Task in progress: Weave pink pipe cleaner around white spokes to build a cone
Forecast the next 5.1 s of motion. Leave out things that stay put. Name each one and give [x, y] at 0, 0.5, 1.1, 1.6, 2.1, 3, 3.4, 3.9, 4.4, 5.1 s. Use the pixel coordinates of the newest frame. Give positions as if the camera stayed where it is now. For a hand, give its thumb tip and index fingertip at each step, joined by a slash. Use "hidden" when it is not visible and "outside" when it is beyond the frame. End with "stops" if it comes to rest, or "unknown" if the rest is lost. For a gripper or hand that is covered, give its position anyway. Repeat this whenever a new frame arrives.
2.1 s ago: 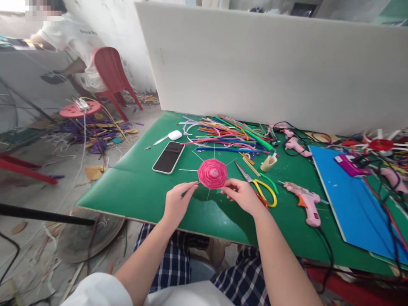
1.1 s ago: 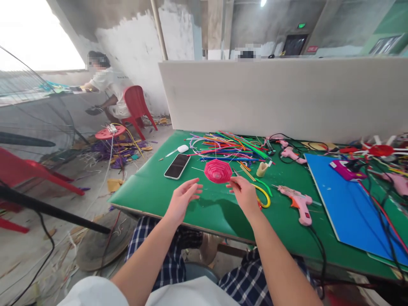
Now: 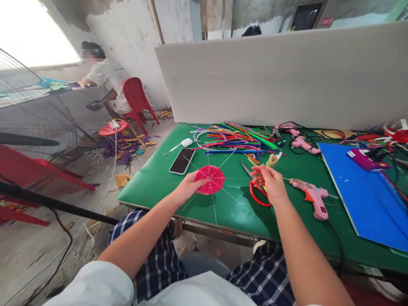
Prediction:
pink woven pipe cleaner cone with white spokes: [210, 179] [212, 182] [215, 178] [212, 180] [209, 184] [227, 169] [212, 180] [211, 179] [208, 172] [207, 167]
left hand: [212, 180]/[213, 172] [212, 181]/[215, 180] [205, 178]/[215, 171] [205, 178]/[214, 166] [200, 181]/[209, 169] [199, 167]/[202, 164] [212, 176]/[216, 174] [212, 176]/[215, 175] [208, 172]/[209, 169] [207, 174]/[208, 169]
right hand: [262, 165]/[253, 169] [225, 178]/[221, 176] [220, 180]/[214, 166] [221, 180]/[213, 163] [220, 181]/[212, 167] [228, 170]/[227, 170] [216, 177]/[213, 175] [221, 173]/[216, 171] [235, 165]/[231, 166] [233, 167]/[225, 172]

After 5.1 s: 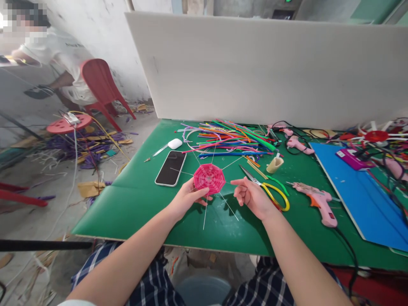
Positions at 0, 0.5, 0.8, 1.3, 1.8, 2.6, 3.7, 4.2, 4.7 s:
pink woven pipe cleaner cone with white spokes: [209, 179] [213, 182] [218, 189] [223, 196] [224, 199] [216, 189] [232, 169] [215, 187] [217, 188]
left hand: [211, 189]/[210, 181] [213, 192]/[213, 186] [216, 196]/[217, 192] [218, 201]/[221, 196] [219, 205]/[222, 197] [213, 192]/[213, 186] [180, 168]/[180, 160] [188, 179]/[189, 168] [208, 190]/[203, 175]
right hand: [243, 178]/[232, 183] [238, 183]/[230, 188] [231, 190]/[235, 197] [231, 190]/[243, 204] [239, 187]/[246, 202] [226, 200]/[225, 196] [238, 185]/[237, 189] [223, 212]/[219, 214] [232, 186]/[228, 184]

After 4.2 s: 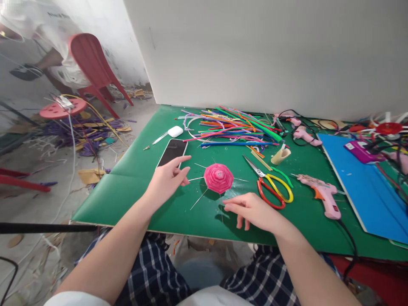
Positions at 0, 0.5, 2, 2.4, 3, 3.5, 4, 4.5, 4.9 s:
pink woven pipe cleaner cone with white spokes: [218, 178] [220, 179] [219, 187] [220, 189] [221, 191] [223, 196] [224, 198] [222, 197] [221, 195]
left hand: [190, 169]/[190, 158] [211, 180]/[205, 165] [211, 184]/[208, 163] [212, 191]/[207, 158] [215, 193]/[206, 153] [215, 195]/[208, 154] [215, 198]/[211, 157] [213, 197]/[211, 157] [213, 195]/[210, 157]
right hand: [227, 204]/[221, 205] [236, 177]/[231, 175] [230, 189]/[230, 189] [234, 190]/[234, 194] [237, 193]/[236, 194] [239, 202]/[237, 197] [237, 209]/[232, 201] [234, 207]/[233, 202] [235, 204]/[234, 201]

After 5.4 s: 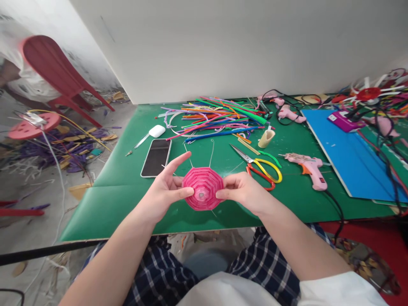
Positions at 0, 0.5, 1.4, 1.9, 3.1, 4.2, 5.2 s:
left hand: [194, 190]/[189, 153] [192, 193]/[191, 158] [200, 201]/[203, 174] [206, 203]/[210, 177] [204, 199]/[195, 185] [206, 198]/[196, 182] [205, 196]/[199, 182]
right hand: [213, 196]/[213, 195] [216, 198]/[215, 195] [223, 179]/[228, 194] [224, 180]/[225, 193] [225, 179]/[223, 193] [222, 187]/[229, 188] [219, 187]/[220, 183]

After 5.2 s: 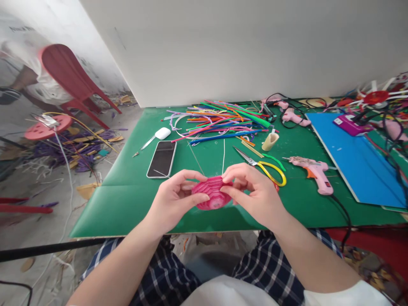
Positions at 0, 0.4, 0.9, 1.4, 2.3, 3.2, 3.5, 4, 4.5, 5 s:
pink woven pipe cleaner cone with white spokes: [212, 193] [213, 194] [208, 175] [212, 180] [220, 164] [215, 164] [214, 165] [217, 159] [208, 162] [216, 173]
left hand: [209, 196]/[204, 182] [209, 195]/[205, 180] [194, 173]/[193, 160] [198, 175]/[198, 156] [186, 170]/[181, 157] [201, 178]/[195, 155] [200, 177]/[195, 156] [198, 178]/[195, 165] [199, 173]/[190, 157] [203, 177]/[196, 159]
right hand: [224, 188]/[225, 184] [223, 187]/[225, 181] [230, 171]/[225, 158] [223, 174]/[219, 164] [235, 162]/[234, 154] [229, 165]/[229, 161] [227, 166]/[227, 163] [231, 163]/[233, 161] [236, 161]/[233, 160] [226, 168]/[222, 167]

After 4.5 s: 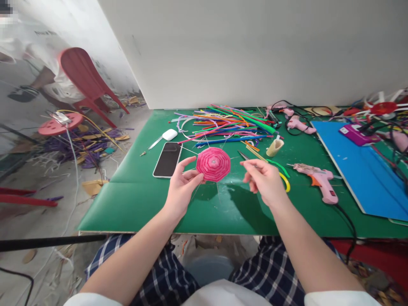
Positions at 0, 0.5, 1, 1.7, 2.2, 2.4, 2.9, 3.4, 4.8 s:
pink woven pipe cleaner cone with white spokes: [214, 164] [221, 175] [221, 175] [221, 175] [216, 179] [213, 177] [214, 181] [209, 172] [200, 187]
left hand: [205, 175]/[197, 159] [209, 178]/[202, 160] [208, 179]/[202, 161] [210, 181]/[199, 156] [211, 183]/[201, 156] [211, 189]/[200, 155] [211, 197]/[209, 161] [188, 163]/[211, 163] [195, 184]/[200, 190]
right hand: [242, 164]/[238, 164] [232, 171]/[227, 170] [232, 170]/[230, 170] [232, 171]/[230, 172] [227, 173]/[225, 173] [225, 171]/[223, 171] [223, 179]/[221, 171] [211, 181]/[207, 167] [205, 183]/[199, 174]

